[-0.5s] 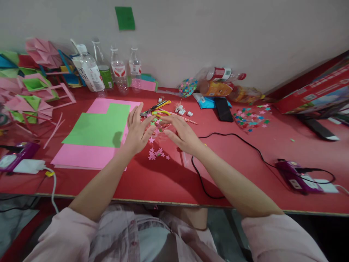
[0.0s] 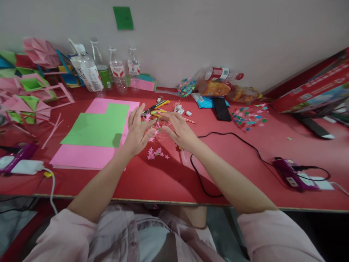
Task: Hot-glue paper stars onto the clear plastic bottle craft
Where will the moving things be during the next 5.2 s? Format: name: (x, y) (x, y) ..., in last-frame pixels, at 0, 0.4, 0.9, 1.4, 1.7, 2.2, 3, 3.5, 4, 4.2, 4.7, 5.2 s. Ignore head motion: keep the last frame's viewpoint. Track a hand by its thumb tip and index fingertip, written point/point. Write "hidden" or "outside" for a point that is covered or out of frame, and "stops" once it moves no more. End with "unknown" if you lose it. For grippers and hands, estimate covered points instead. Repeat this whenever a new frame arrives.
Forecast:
yellow hot glue gun: (179, 148) (179, 148) (179, 148) (179, 148) (179, 148) (179, 148) (179, 148) (184, 141) (184, 136) (188, 135) (186, 153) (186, 153)
pink paper star: hidden hidden hidden hidden hidden hidden (170, 153) (152, 138) (149, 132) (150, 132) (155, 137) (156, 137)
left hand: (154, 130)/(157, 123) (154, 130)/(156, 123) (153, 130)/(156, 123) (143, 122)/(144, 120) (147, 132)/(143, 142) (157, 140)/(153, 148) (172, 157)/(171, 161) (149, 138)/(150, 143) (146, 132)/(148, 139) (147, 133)/(148, 140) (152, 139)/(152, 146) (154, 140)/(153, 147)
right hand: (162, 126)/(157, 115) (160, 126)/(156, 114) (161, 124)/(158, 112) (169, 139)/(167, 140) (158, 157)/(161, 158) (158, 154)/(161, 158) (174, 160)/(171, 158) (191, 142)/(186, 136) (188, 141)/(185, 135) (181, 141)/(182, 138) (177, 158)/(179, 159) (178, 156)/(183, 160)

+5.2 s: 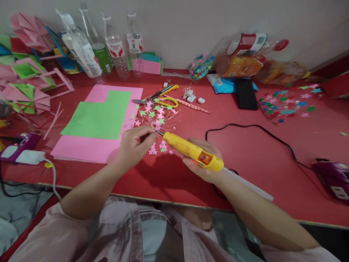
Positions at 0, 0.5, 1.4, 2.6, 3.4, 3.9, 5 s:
yellow hot glue gun: (193, 152) (193, 151) (192, 150) (184, 123) stops
pink paper star: (156, 130) (156, 130) (155, 128) (168, 147) (170, 139) (173, 134) (172, 135)
left hand: (153, 134)/(153, 142) (153, 134)/(153, 143) (152, 134)/(151, 143) (162, 148)/(158, 152) (157, 138)/(160, 131) (166, 135)/(166, 131) (167, 135)/(168, 136)
right hand: (181, 156)/(189, 160) (182, 155)/(190, 161) (180, 153)/(189, 159) (170, 147)/(170, 148) (172, 137)/(172, 141) (175, 133)/(174, 136) (174, 134)/(173, 137)

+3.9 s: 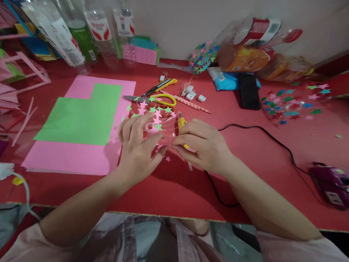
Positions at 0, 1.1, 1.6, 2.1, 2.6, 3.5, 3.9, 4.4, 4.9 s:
left hand: (163, 143)/(163, 137) (163, 143)/(165, 144) (162, 143)/(163, 142) (160, 144)/(162, 144) (158, 147)/(163, 139) (157, 146)/(163, 142) (157, 144)/(161, 144) (162, 146)/(163, 144) (160, 144)/(162, 143)
right hand: (174, 143)/(173, 146) (172, 144)/(171, 146) (169, 139)/(170, 143) (169, 141)/(169, 145) (170, 144)/(169, 147) (170, 147)/(168, 148) (170, 149)/(170, 153) (169, 143)/(170, 146) (170, 142)/(169, 145)

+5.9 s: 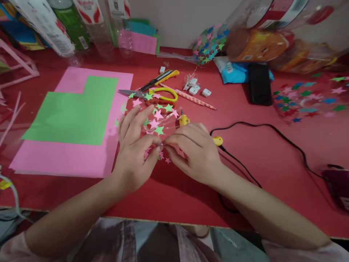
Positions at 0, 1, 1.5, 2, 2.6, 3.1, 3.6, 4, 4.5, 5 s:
clear plastic bottle craft with stars: (151, 122) (150, 128) (152, 131) (154, 131) (156, 131) (156, 134) (154, 133) (152, 137) stops
pink paper star: (162, 145) (157, 134) (160, 139) (159, 139) (160, 139) (161, 141) (162, 141) (163, 148) stops
left hand: (159, 143)/(158, 147) (157, 133)/(154, 136) (157, 135)/(152, 138) (156, 135)/(157, 134) (156, 138)/(156, 140) (156, 139)/(156, 142) (155, 139)/(158, 140) (154, 137)/(157, 135) (142, 130)/(144, 116) (144, 127)/(143, 113)
right hand: (166, 144)/(166, 145) (170, 135)/(165, 137) (166, 143)/(161, 142) (165, 145)/(156, 135) (163, 141)/(162, 140) (167, 145)/(162, 142) (163, 141)/(165, 144) (177, 140)/(168, 138) (167, 151)/(158, 148) (161, 148)/(159, 146)

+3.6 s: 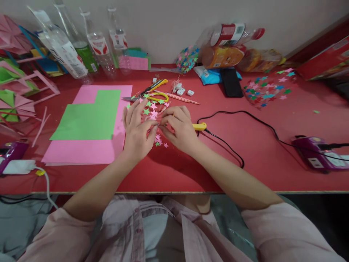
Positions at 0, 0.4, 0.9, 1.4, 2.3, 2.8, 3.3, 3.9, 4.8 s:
yellow hot glue gun: (197, 127) (197, 127) (197, 127) (197, 127) (197, 127) (197, 127) (197, 127) (197, 127) (178, 125)
green paper star: (158, 144) (158, 144) (158, 144) (158, 144) (158, 144) (158, 144) (157, 144) (164, 143) (149, 126)
left hand: (155, 125)/(157, 125) (154, 122)/(155, 121) (145, 117)/(145, 106) (146, 116)/(145, 107) (146, 116)/(144, 107) (140, 113)/(134, 118) (140, 124)/(142, 134) (161, 141)/(155, 145) (144, 127)/(146, 132)
right hand: (160, 124)/(162, 127) (170, 122)/(163, 121) (164, 133)/(157, 130) (159, 130)/(158, 128) (163, 133)/(158, 128) (170, 132)/(172, 136) (158, 143)/(164, 146) (168, 143)/(168, 145) (189, 129)/(185, 125)

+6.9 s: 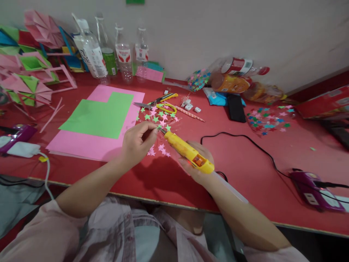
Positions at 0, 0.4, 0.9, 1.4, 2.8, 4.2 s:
yellow hot glue gun: (189, 152) (189, 152) (190, 152) (198, 148) (184, 130) (184, 130)
green paper star: (159, 128) (159, 128) (159, 128) hidden (165, 140) (164, 143)
left hand: (155, 130)/(156, 135) (155, 130)/(157, 135) (156, 129)/(157, 135) (158, 137)/(161, 139) (163, 139)/(159, 145) (157, 142)/(161, 139)
right hand: (176, 155)/(186, 160) (176, 154)/(185, 159) (176, 154)/(185, 159) (185, 148)/(190, 149) (169, 144)/(167, 149) (166, 142)/(166, 143)

